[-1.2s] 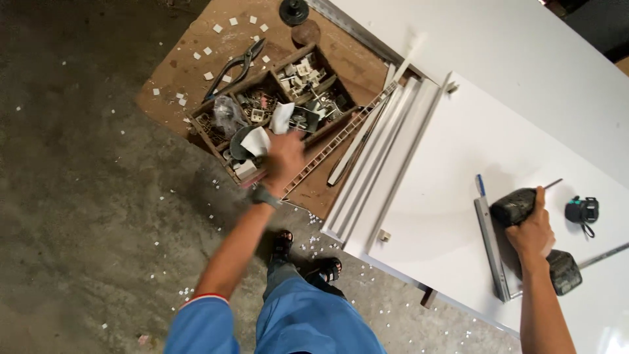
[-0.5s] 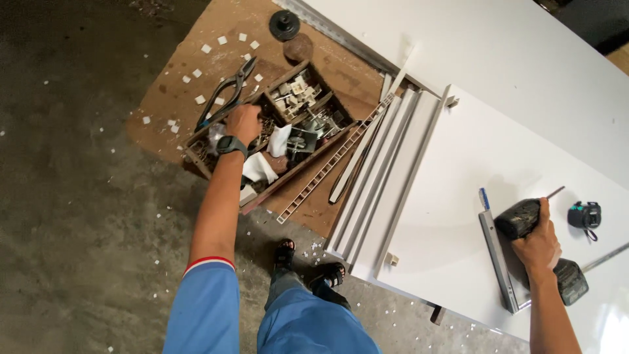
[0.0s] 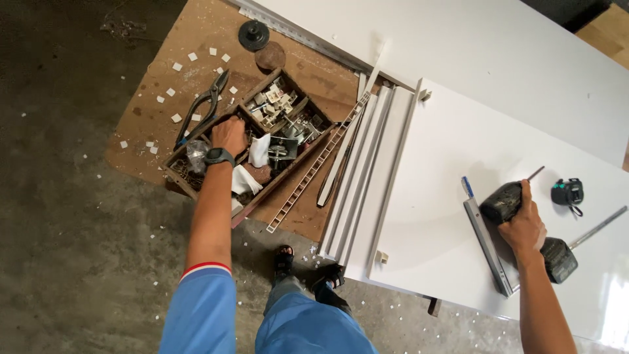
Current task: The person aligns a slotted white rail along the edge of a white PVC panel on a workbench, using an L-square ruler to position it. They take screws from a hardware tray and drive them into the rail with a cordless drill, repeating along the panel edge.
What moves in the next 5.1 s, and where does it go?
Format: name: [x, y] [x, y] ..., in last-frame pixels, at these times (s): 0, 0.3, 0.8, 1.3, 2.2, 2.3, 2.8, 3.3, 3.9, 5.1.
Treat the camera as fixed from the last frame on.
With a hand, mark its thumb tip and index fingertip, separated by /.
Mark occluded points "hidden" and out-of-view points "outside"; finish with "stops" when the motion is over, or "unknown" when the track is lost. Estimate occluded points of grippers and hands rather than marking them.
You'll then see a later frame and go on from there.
black cordless drill: [513, 212] [514, 216] [536, 208] [582, 283] [504, 222] [505, 216] [507, 132] [490, 117] [484, 110] [477, 111]
small screw: hidden hidden hidden [446, 194] [425, 159] [422, 153] [448, 107] [437, 110] hidden hidden
left hand: [238, 133]/[238, 130] [230, 108]/[232, 112] [367, 165]/[375, 159] [439, 194]/[443, 191] [427, 157]/[428, 156] [423, 150]/[423, 145] [415, 131]/[405, 123] [416, 129]/[406, 122] [416, 125]/[410, 122] [418, 128]/[412, 124]
right hand: [499, 216]/[527, 180] [503, 224]/[532, 182] [519, 206]/[564, 175] [549, 300]/[569, 230] [489, 231]/[494, 186] [488, 222]/[499, 177] [489, 122]/[485, 111] [469, 117]/[469, 110] [472, 113]/[471, 108] [471, 119]/[463, 106]

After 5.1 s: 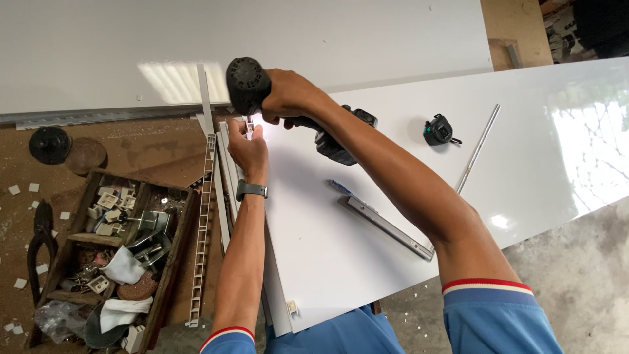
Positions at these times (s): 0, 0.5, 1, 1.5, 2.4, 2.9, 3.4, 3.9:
black cordless drill: [280, 103] [294, 106] [299, 82] [331, 118] [397, 342] outside outside outside
left hand: [258, 128]/[250, 128] [260, 127]/[244, 121] [220, 179]/[212, 166] [86, 258]/[88, 242] [64, 248]/[54, 254] [203, 340]/[218, 339] outside [293, 353]/[301, 351]
right hand: [275, 117]/[265, 103] [276, 119]/[276, 110] [291, 101]/[275, 87] [329, 135]/[315, 112] outside/[384, 283] outside outside outside

